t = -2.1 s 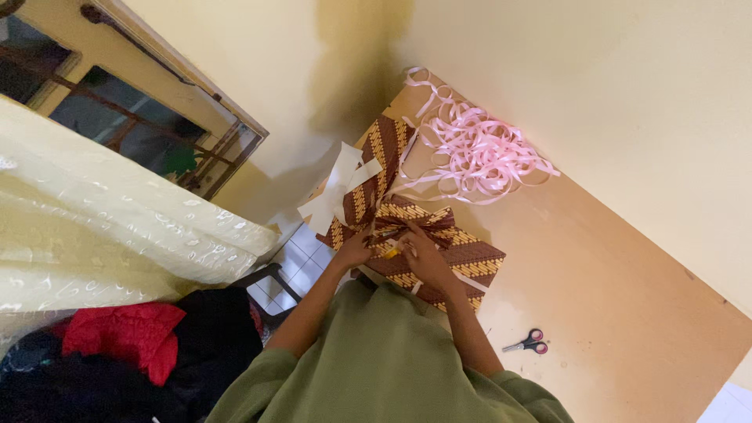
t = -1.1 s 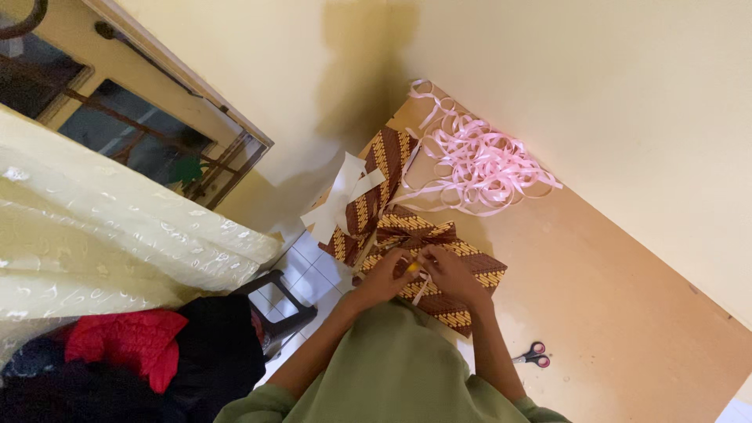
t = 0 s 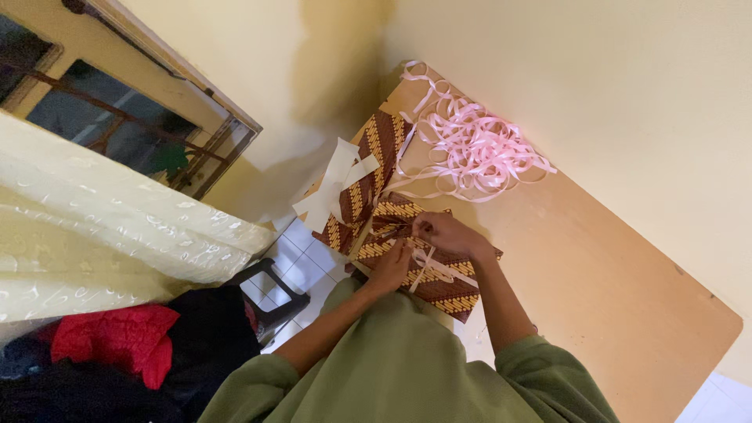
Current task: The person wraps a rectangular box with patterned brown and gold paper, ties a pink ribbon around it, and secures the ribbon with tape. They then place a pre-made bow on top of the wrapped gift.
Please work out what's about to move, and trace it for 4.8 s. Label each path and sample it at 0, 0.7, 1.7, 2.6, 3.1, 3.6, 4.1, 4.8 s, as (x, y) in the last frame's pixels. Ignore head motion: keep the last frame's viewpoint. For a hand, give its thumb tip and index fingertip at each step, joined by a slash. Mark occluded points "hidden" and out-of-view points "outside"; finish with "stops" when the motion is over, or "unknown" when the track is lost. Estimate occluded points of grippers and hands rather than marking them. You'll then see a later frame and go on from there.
left hand: (409, 246)/(408, 256) (413, 242)/(418, 252) (410, 242)/(414, 272) (409, 238)/(417, 273) (413, 240)/(421, 269) (414, 238)/(410, 271) (413, 243)/(416, 265) (413, 241)/(420, 273)
right hand: (419, 234)/(416, 230) (422, 218)/(419, 214) (421, 209)/(417, 206) (412, 209)/(417, 200) (420, 216)/(416, 205) (415, 233)/(416, 226) (415, 228)/(417, 221) (420, 259)/(417, 245)

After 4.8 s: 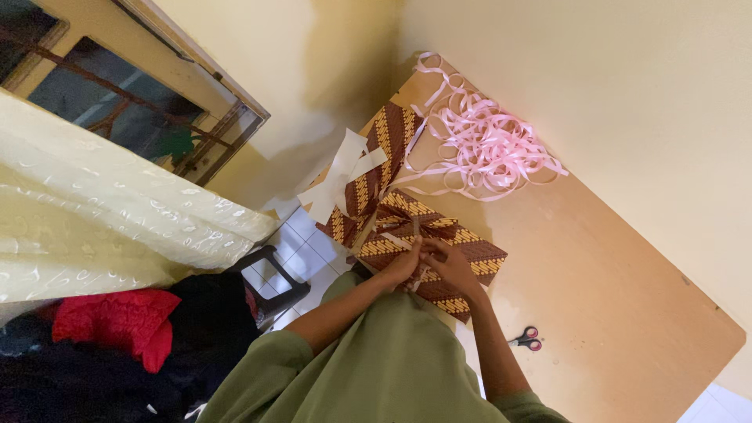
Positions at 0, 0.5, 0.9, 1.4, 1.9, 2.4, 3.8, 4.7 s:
black and pink scissors: (525, 340) (525, 340) (525, 340) (525, 340) (517, 340) (511, 340) (453, 262) (445, 241)
left hand: (418, 238)/(424, 271) (418, 240)/(411, 270) (418, 240)/(424, 265) (421, 242)/(427, 267) (420, 243)/(419, 271) (420, 241)/(416, 271) (420, 242)/(423, 255) (423, 242)/(426, 258)
right hand: (424, 256)/(422, 242) (485, 282)/(491, 275) (427, 242)/(432, 218) (434, 239)/(435, 219) (511, 311)/(522, 303) (507, 339)/(514, 328) (467, 272)/(455, 251) (449, 242)/(441, 240)

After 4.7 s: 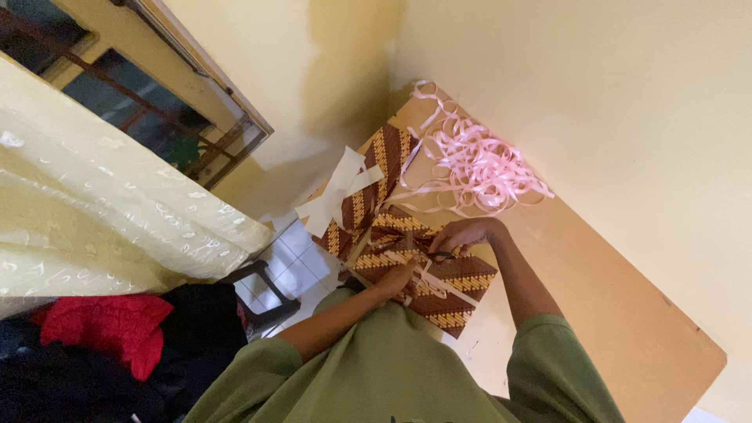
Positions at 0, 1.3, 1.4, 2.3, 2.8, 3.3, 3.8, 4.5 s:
black and pink scissors: (437, 256) (431, 257) (440, 256) (495, 284) (521, 296) stops
left hand: (415, 259)/(418, 275) (417, 265)/(420, 280) (418, 268)/(419, 280) (431, 280)/(421, 291) stops
right hand: (440, 258)/(432, 257) (440, 256)/(425, 256) (454, 256)/(433, 251) (506, 256)/(514, 251) (405, 239)/(412, 216) (408, 247)/(413, 213) (415, 245)/(415, 227) (410, 242)/(412, 230)

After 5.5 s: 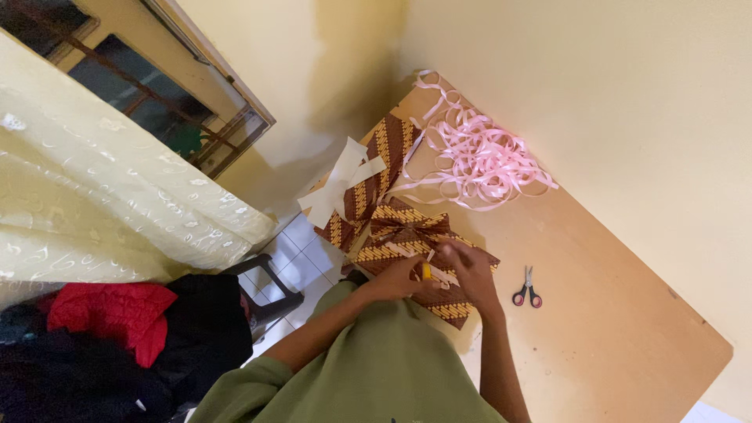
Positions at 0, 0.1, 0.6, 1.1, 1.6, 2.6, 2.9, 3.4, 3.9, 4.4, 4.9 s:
brown and gold gift box with pink ribbon: (425, 262) (425, 262) (425, 262) (425, 262) (431, 256) (446, 252) (441, 249) (438, 246) (434, 263) (428, 273) (425, 265)
patterned package with white bow: (365, 180) (365, 180) (365, 180) (365, 180) (369, 176) (402, 134) (409, 133) (415, 127) (402, 135) stops
yellow tape roll: (425, 271) (421, 264) (439, 266) (487, 282) (501, 273) stops
left hand: (435, 287)/(426, 274) (433, 281)/(422, 258) (425, 298)/(418, 257) (347, 228)/(337, 223) (363, 211)/(336, 174) (382, 167)/(388, 150) (401, 158)/(407, 138) (399, 182)/(391, 173) (377, 248)/(370, 238) (359, 247)/(359, 237) (360, 242)/(364, 239)
right hand: (443, 251)/(441, 239) (435, 268)/(433, 249) (441, 274)/(443, 256) (492, 270)/(505, 267) (464, 262)/(498, 258) (477, 265)/(503, 260) (473, 260)/(498, 254) (470, 256)/(490, 247) (468, 263)/(492, 253) (483, 269)/(482, 262) (479, 261)/(479, 251)

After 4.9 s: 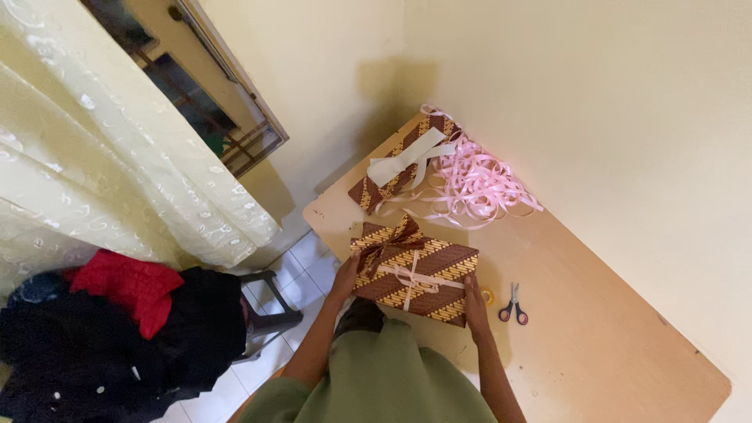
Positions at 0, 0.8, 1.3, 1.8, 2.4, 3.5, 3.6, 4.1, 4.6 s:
yellow tape roll: (486, 296) (486, 296) (486, 296) (499, 294) (488, 292) (509, 288) stops
left hand: (358, 252)/(363, 253) (344, 257)/(358, 259) (340, 256)/(354, 258) (348, 261)/(360, 267) (353, 262)/(359, 260) (353, 260)/(341, 250) (370, 263)/(357, 251) (403, 282)/(399, 277) (397, 287)/(395, 278)
right hand: (469, 280)/(471, 274) (472, 280)/(466, 273) (473, 280)/(466, 275) (491, 288)/(506, 283) (483, 295)/(495, 284) (456, 286)/(472, 268) (445, 282)/(458, 265) (443, 286)/(444, 273) (465, 289)/(471, 272)

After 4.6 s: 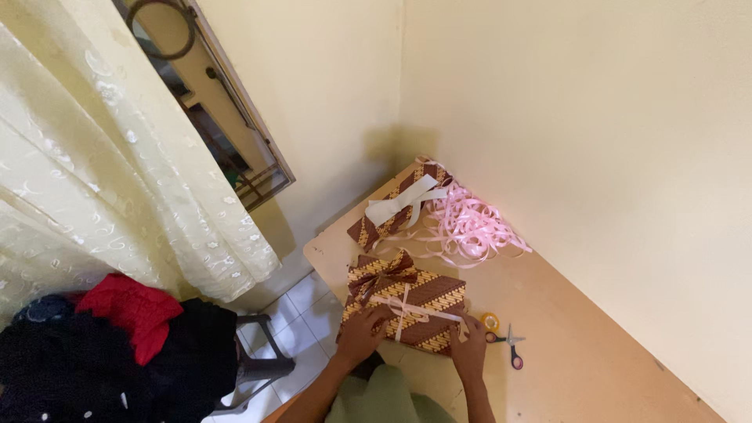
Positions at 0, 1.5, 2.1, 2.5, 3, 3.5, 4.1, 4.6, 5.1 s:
brown and gold gift box with pink ribbon: (405, 305) (405, 305) (405, 305) (405, 305) (405, 305) (408, 301) (403, 312) (407, 300) (420, 291)
left hand: (385, 323)/(384, 315) (390, 324)/(386, 310) (389, 321)/(383, 309) (394, 333)/(393, 319) (343, 296)/(330, 292) (355, 307)/(350, 303) (345, 293)/(335, 296) (348, 295)/(346, 296) (358, 301)/(356, 296)
right hand: (451, 326)/(457, 310) (435, 323)/(433, 316) (434, 320)/(432, 315) (435, 319)/(435, 306) (448, 318)/(462, 307) (450, 310)/(460, 293) (435, 340)/(468, 315) (442, 329)/(462, 304) (459, 318)/(475, 293)

